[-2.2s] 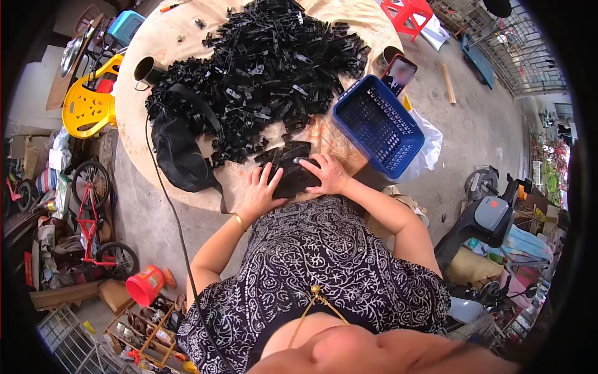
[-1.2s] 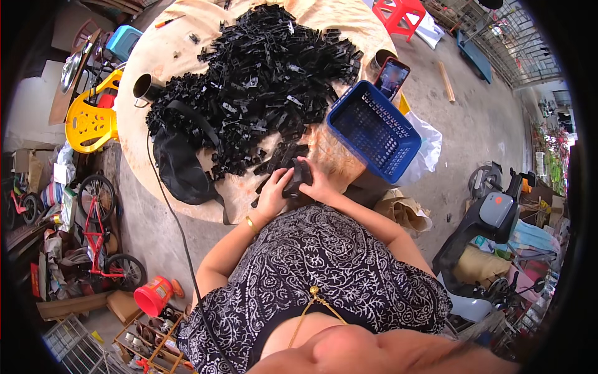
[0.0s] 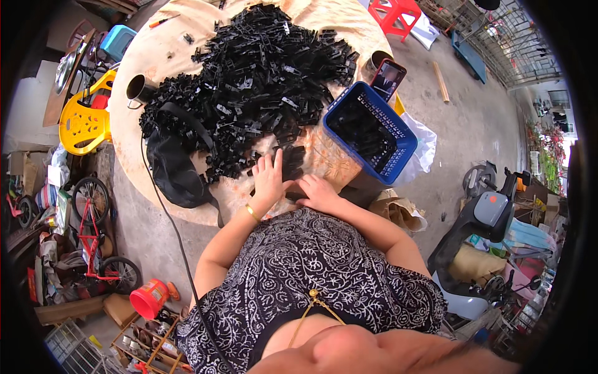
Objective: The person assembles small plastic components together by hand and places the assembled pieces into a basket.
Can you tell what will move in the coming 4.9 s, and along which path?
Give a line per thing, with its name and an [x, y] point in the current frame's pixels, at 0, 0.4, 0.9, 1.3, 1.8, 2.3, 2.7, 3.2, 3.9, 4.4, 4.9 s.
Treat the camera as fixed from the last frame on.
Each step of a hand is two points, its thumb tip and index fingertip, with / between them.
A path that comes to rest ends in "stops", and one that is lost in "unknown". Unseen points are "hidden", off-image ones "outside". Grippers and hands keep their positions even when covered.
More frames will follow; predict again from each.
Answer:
small bunch of black plastic clips: [289, 163] [295, 162] [292, 167] [304, 149] hidden hidden hidden hidden hidden hidden hidden
black fabric bag with strap: [176, 171] [176, 171] [176, 171] [176, 171] [176, 171] [176, 171] [176, 171] [176, 171] [176, 171] [176, 171] [184, 183]
black plastic clip: hidden hidden hidden hidden [315, 175] [369, 136] hidden hidden hidden hidden hidden
black plastic clip: hidden hidden hidden hidden hidden [261, 176] [260, 173] [267, 172] [313, 157] hidden hidden
left hand: [289, 182]/[278, 149] [292, 184]/[290, 162] [286, 188]/[286, 164] [311, 154]/[305, 143] [279, 198]/[272, 164] [267, 212]/[263, 189] [265, 204]/[258, 188] [267, 179]/[261, 171] [323, 158]/[319, 146] [277, 134]/[272, 118] [174, 130]/[176, 124]
right hand: [299, 201]/[296, 182] [316, 178]/[310, 169] [304, 169]/[296, 148] [315, 158]/[320, 142] [326, 183]/[316, 168] [367, 137]/[372, 124] [270, 194]/[262, 177] [282, 195]/[277, 178] [324, 156]/[319, 142] [350, 110]/[355, 95] [237, 56]/[248, 37]

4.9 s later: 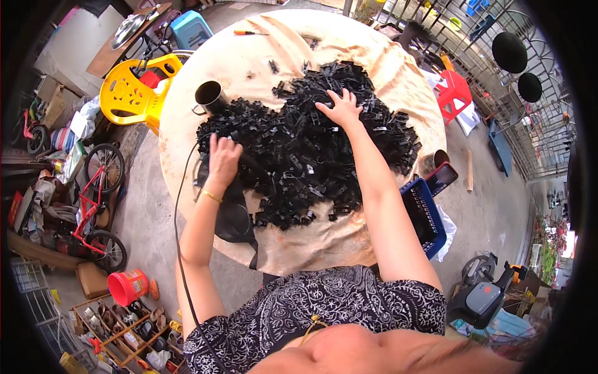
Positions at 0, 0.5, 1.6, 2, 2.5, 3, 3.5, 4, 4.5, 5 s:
black fabric bag with strap: [230, 211] [231, 198] stops
long black plastic clip piece: hidden hidden hidden [340, 231] [339, 245] [338, 253] [339, 266] [316, 251] stops
small black plastic part: hidden hidden hidden [321, 225] [318, 233] [316, 241] [313, 249] [309, 251] hidden hidden
left hand: [233, 154]/[238, 148] [203, 127]/[177, 128] [315, 215]/[319, 201] [317, 230]/[320, 221] [320, 258]/[325, 249] [315, 271]/[322, 264] [312, 254]/[314, 245] [309, 255]/[311, 247] [312, 257]/[313, 250] [314, 257]/[313, 252]
right hand: [317, 107]/[330, 91] [328, 150]/[333, 135] [349, 214]/[354, 206] [341, 245]/[342, 236] [339, 254]/[338, 242] [338, 259]/[339, 250] [339, 271]/[340, 262] [322, 255]/[321, 249] [330, 258]/[331, 251] [327, 256]/[327, 250]

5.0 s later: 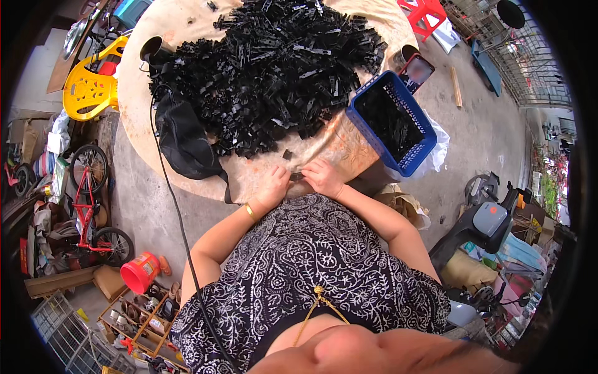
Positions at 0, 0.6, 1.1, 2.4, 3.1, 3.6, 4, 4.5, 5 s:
long black plastic clip piece: [296, 177] [293, 169] [278, 162] [291, 174] [315, 135] hidden hidden hidden hidden
long black plastic clip piece: hidden hidden hidden hidden hidden [315, 131] [299, 168] [299, 171] [291, 172]
left hand: [291, 183]/[289, 178] [287, 178]/[283, 170] [279, 167]/[276, 158] [291, 180]/[293, 164] [311, 149]/[309, 141] [278, 167]/[281, 163] [274, 168]/[275, 158] [278, 176]/[282, 167] [285, 180]/[283, 168]
right hand: [304, 180]/[303, 173] [297, 134]/[298, 126] [298, 129]/[289, 118] [304, 178]/[304, 176] [329, 134]/[322, 125] [316, 137]/[310, 128] [310, 177]/[305, 171] [306, 175]/[302, 167] [301, 175]/[298, 167]

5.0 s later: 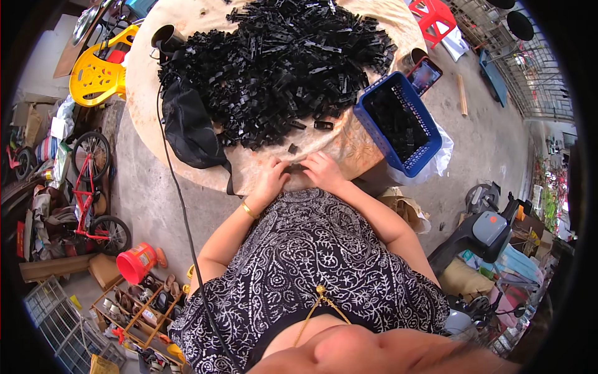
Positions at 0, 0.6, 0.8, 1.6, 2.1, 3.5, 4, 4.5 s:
black plastic clip cover: [323, 125] [323, 125] [323, 125] [302, 165] [298, 168] hidden hidden hidden
long black plastic clip piece: hidden hidden hidden hidden hidden hidden [308, 74] [307, 159]
left hand: [288, 176]/[288, 163] [290, 174]/[290, 166] [291, 176]/[290, 167] [293, 172]/[288, 161] [294, 172]/[289, 153] [282, 115]/[281, 112] [292, 160]/[295, 148] [289, 161]/[290, 153]
right hand: [305, 172]/[303, 163] [301, 172]/[297, 167] [305, 163]/[302, 157] [310, 166]/[306, 158] [304, 170]/[301, 163] [288, 66]/[295, 53] [305, 79]/[310, 69] [316, 163]/[314, 153]

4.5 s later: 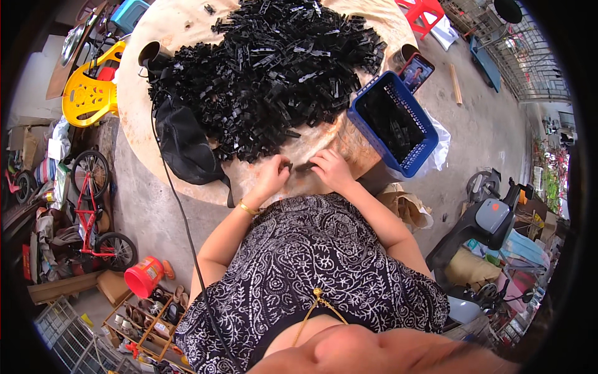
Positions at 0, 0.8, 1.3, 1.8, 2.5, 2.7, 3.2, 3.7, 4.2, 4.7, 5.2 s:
long black plastic clip piece: [304, 166] [285, 172] [284, 173] [285, 166] [289, 167] [289, 170] [284, 172] [291, 172] hidden hidden hidden
left hand: [286, 170]/[286, 161] [278, 179]/[277, 169] [280, 179]/[280, 168] [282, 174]/[276, 167] [284, 170]/[286, 160] [283, 170]/[286, 161] [287, 172]/[287, 161] [292, 176]/[294, 161] [247, 83]/[244, 79] [280, 116]/[272, 97] [276, 152]/[274, 139]
right hand: [314, 169]/[311, 160] [296, 175]/[292, 168] [293, 175]/[290, 172] [298, 134]/[296, 126] [303, 173]/[300, 168] [304, 176]/[298, 172] [301, 177]/[295, 171] [304, 173]/[303, 172] [416, 131]/[420, 127] [275, 68]/[265, 60] [279, 67]/[285, 62]

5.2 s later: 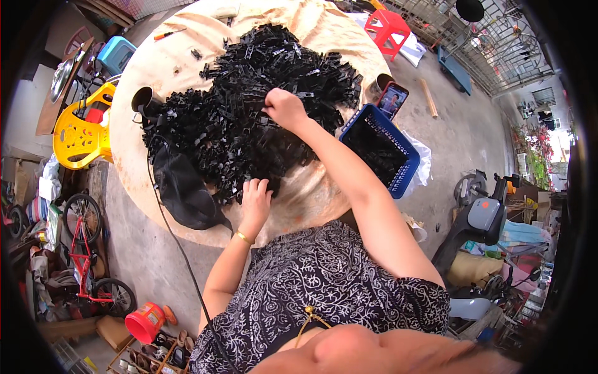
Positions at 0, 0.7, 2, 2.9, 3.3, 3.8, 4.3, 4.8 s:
long black plastic clip piece: [264, 106] [293, 199] [289, 211] [283, 214] [281, 216] [278, 221] [278, 223] [286, 201]
black plastic clip cover: hidden hidden [256, 204] [256, 204] [256, 204] [256, 204] [256, 197] [297, 200]
left hand: [270, 192]/[266, 179] [271, 199]/[268, 195] [282, 218]/[279, 211] [278, 221]/[278, 211] [279, 222]/[278, 213] [276, 228]/[274, 218] [276, 231]/[269, 224] [283, 206]/[280, 193]
right hand: [265, 110]/[271, 106] [300, 202]/[297, 195] [299, 213]/[295, 206] [294, 216]/[292, 210] [291, 219]/[287, 213] [278, 209]/[274, 202] [262, 201]/[260, 194] [298, 204]/[292, 192]

